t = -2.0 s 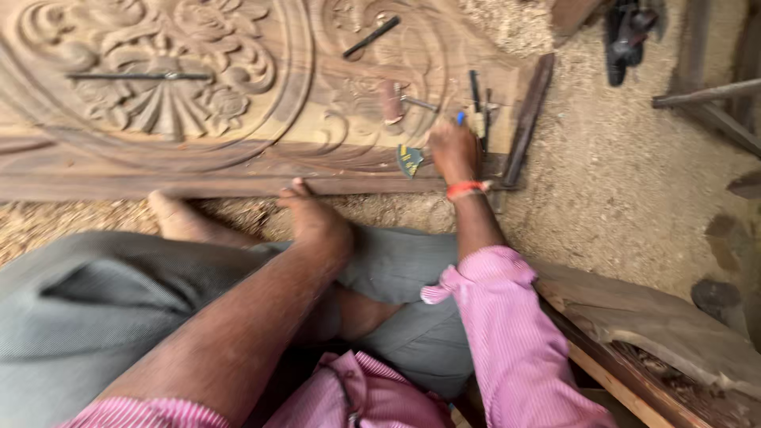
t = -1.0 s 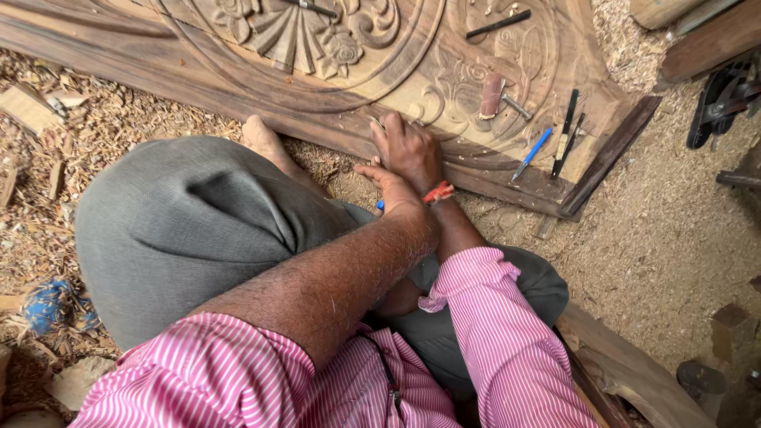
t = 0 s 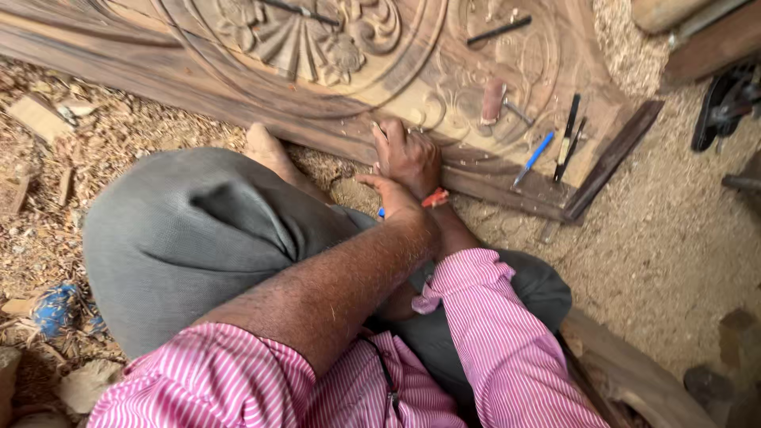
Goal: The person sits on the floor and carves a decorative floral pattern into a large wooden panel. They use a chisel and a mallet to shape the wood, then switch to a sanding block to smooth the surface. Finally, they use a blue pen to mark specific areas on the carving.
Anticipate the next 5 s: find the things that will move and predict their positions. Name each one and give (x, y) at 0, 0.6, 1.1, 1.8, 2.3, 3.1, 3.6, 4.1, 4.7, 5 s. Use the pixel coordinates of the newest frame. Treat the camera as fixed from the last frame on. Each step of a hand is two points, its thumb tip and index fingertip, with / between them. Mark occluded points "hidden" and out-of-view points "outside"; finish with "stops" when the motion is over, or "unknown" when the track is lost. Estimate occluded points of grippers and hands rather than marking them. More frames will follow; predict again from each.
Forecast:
grey-green and yellow sandpaper piece: (377, 127) (369, 119) (387, 138) (451, 172) (451, 170) (447, 166) (472, 158) (486, 138) (477, 124) (476, 116)
left hand: (377, 235)/(385, 205) (378, 244)/(393, 211) (385, 243)/(392, 211) (394, 247)/(393, 206) (405, 241)/(395, 208) (401, 242)/(393, 210) (403, 230)/(392, 206) (426, 194)/(410, 198) (408, 187)/(415, 153) (418, 184)/(413, 162)
right hand: (375, 130)/(389, 127) (372, 126)/(384, 121) (391, 145)/(403, 142) (453, 175)/(468, 170) (456, 173)/(468, 172) (454, 172)/(460, 166) (480, 157)/(482, 150) (486, 142)/(497, 136) (482, 122)/(485, 132) (479, 118)/(488, 111)

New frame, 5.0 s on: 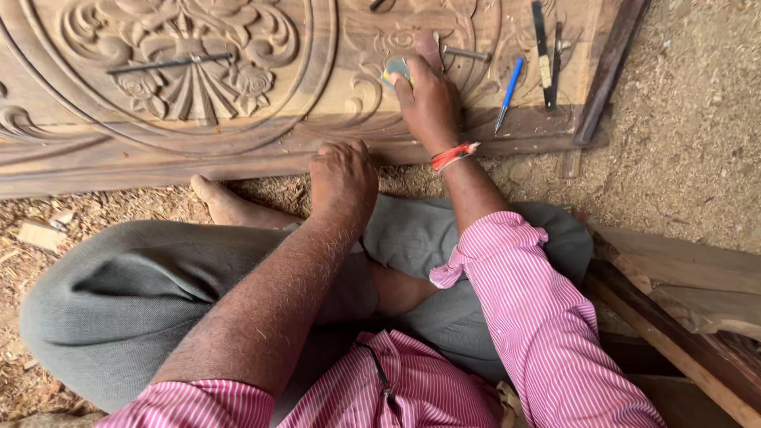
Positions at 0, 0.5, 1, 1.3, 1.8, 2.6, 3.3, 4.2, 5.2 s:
grey-green and yellow sandpaper piece: (395, 73) (383, 69) (382, 75) (383, 69) (364, 54) (373, 54) (382, 51) (324, 23) (331, 42)
left hand: (358, 169)/(343, 149) (357, 181)/(345, 155) (363, 188)/(359, 141) (364, 194)/(354, 156) (370, 188)/(357, 159) (368, 190)/(356, 167) (368, 198)/(355, 168) (370, 187)/(359, 178) (366, 202)/(360, 189)
right hand: (392, 74)/(400, 62) (392, 72)/(400, 69) (386, 84)/(394, 84) (383, 78)/(396, 76) (359, 55)/(369, 48) (375, 55)/(386, 51) (383, 50)/(392, 54) (326, 32)/(335, 22) (342, 62)/(345, 48)

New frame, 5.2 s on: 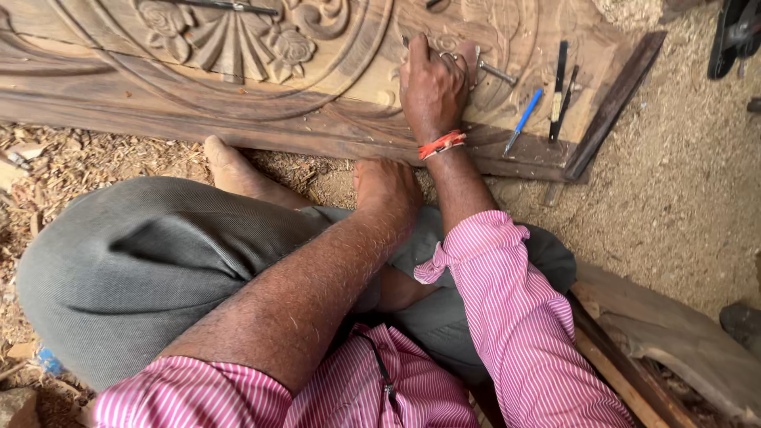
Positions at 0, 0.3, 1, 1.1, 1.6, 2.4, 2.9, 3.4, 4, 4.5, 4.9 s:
grey-green and yellow sandpaper piece: (405, 42) (419, 42) (405, 80) (406, 79) (437, 62) (494, 136) (509, 117) (493, 128) (488, 124) (480, 127) (470, 127)
left hand: (398, 204)/(392, 190) (397, 208)/(397, 193) (394, 207)/(391, 192) (393, 210)/(392, 193) (394, 209)/(395, 190) (402, 195)/(398, 172) (404, 185)/(385, 183) (410, 187)/(396, 180) stops
right hand: (408, 63)/(419, 52) (422, 65)/(434, 43) (400, 82)/(414, 81) (402, 88)/(414, 74) (436, 65)/(444, 60) (493, 135)/(496, 135) (500, 119)/(512, 114) (485, 129)/(487, 131) (482, 122)/(491, 121) (476, 125)/(482, 131) (468, 125)/(471, 131)

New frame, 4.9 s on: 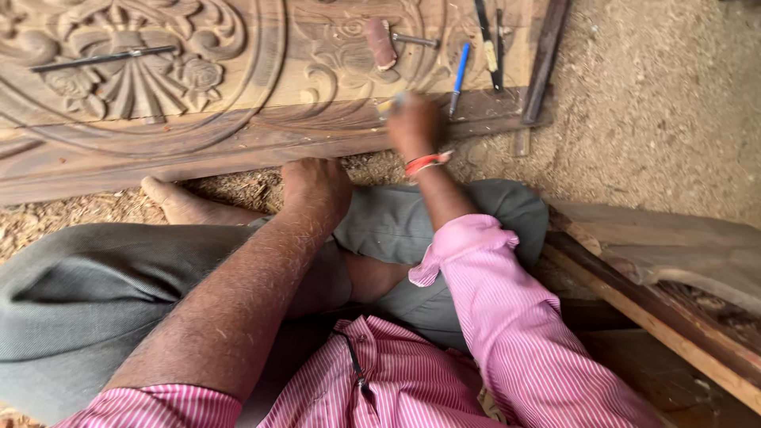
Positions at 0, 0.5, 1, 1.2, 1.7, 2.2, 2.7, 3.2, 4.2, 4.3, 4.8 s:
grey-green and yellow sandpaper piece: (391, 106) (368, 116) (380, 108) (357, 117) (479, 69) stops
blue pen: (459, 78) (459, 78) (459, 78) (459, 78) (459, 78) (495, 57) (531, 47) (550, 150) (324, 100) (314, 104) (303, 113)
left hand: (335, 184)/(323, 175) (339, 182)/(330, 168) (337, 182)/(328, 175) (341, 185)/(332, 177) (333, 169)/(330, 159) (374, 163)/(374, 160) (400, 158)/(386, 110) (449, 196)/(432, 159) (329, 309)/(331, 292) (321, 317)/(326, 292) (317, 330)/(322, 296)
right hand: (390, 105)/(397, 110) (366, 115)/(376, 116) (378, 103)/(386, 111) (360, 120)/(369, 119) (473, 70)/(477, 80) (475, 70)/(473, 73) (518, 48)/(510, 50) (547, 127)/(540, 132) (289, 92)/(295, 92) (281, 96)/(291, 95) (270, 103)/(282, 104)

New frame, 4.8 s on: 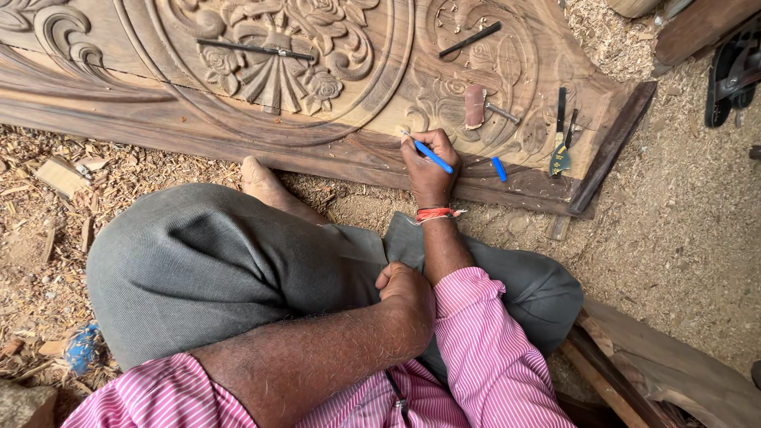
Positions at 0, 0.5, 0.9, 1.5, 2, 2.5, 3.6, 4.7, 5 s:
blue pen: (428, 153) (428, 157) (426, 156) (429, 157) (415, 159) (409, 156) (423, 157) (430, 152) (429, 154)
right hand: (405, 136)/(415, 140) (403, 140)/(414, 142) (404, 140)/(414, 141) (407, 139)/(415, 143) (391, 146)/(399, 148) (382, 147)/(389, 147) (396, 146)/(403, 148) (408, 138)/(415, 139) (408, 140)/(415, 142)

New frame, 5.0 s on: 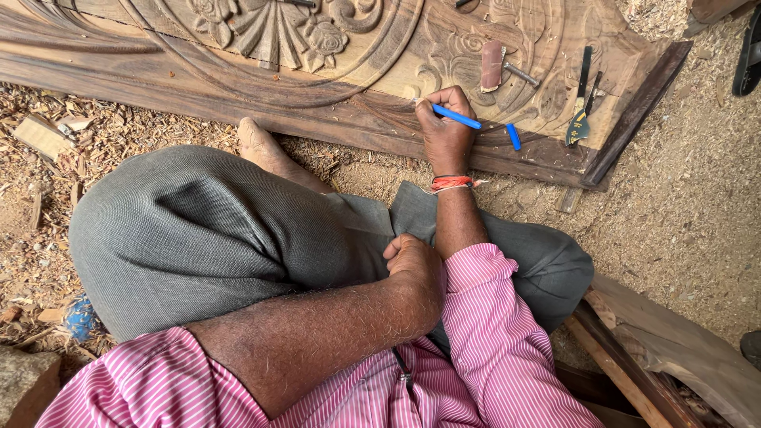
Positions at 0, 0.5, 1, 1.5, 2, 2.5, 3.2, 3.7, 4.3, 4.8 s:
blue pen: (451, 114) (443, 115) (444, 115) (451, 106) (450, 105) (442, 107) (428, 107) (434, 107) (446, 108) (448, 105)
right hand: (422, 99)/(429, 102) (414, 104)/(421, 107) (415, 103)/(424, 104) (422, 100)/(427, 92) (420, 100)/(425, 95) (415, 105)/(418, 101) (397, 104)/(400, 100) (403, 105)/(407, 101) (418, 102)/(422, 99) (420, 100)/(424, 95)

